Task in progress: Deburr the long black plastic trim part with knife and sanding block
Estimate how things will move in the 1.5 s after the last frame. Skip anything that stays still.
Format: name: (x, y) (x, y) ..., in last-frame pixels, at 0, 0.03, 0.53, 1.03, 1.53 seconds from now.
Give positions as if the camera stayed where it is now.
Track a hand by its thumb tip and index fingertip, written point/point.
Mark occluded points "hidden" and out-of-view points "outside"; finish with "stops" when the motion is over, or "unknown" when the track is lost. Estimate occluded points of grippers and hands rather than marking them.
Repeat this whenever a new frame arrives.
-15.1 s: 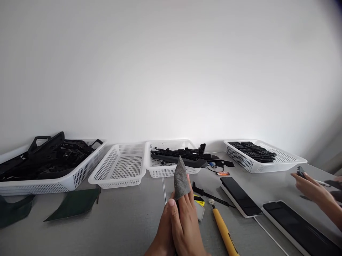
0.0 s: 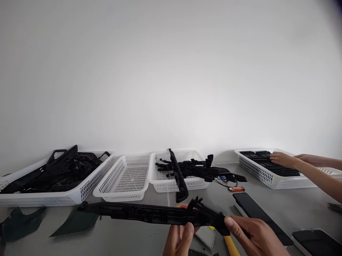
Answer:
long tapered black plastic trim part: (152, 213) (153, 215) (159, 216) stops
black caliper: (215, 217) (215, 215) (209, 211) (213, 214) (211, 216)
left hand: (188, 222)/(189, 207) (189, 223)/(190, 207) (193, 229)/(194, 209) (197, 232)/(195, 210) (197, 228)/(198, 214)
right hand: (222, 216)/(243, 240) (222, 216)/(243, 240) (213, 217)/(219, 219) (212, 219)/(240, 228) (216, 220)/(222, 221)

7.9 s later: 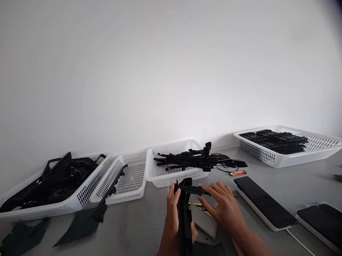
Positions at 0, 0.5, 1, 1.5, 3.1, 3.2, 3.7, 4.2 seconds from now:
right hand: (199, 196)/(199, 187) (205, 193)/(203, 190) (205, 193)/(204, 190) (202, 195)/(201, 189) (201, 193)/(200, 186) (202, 194)/(200, 187) (201, 196)/(199, 190) (207, 191)/(203, 185)

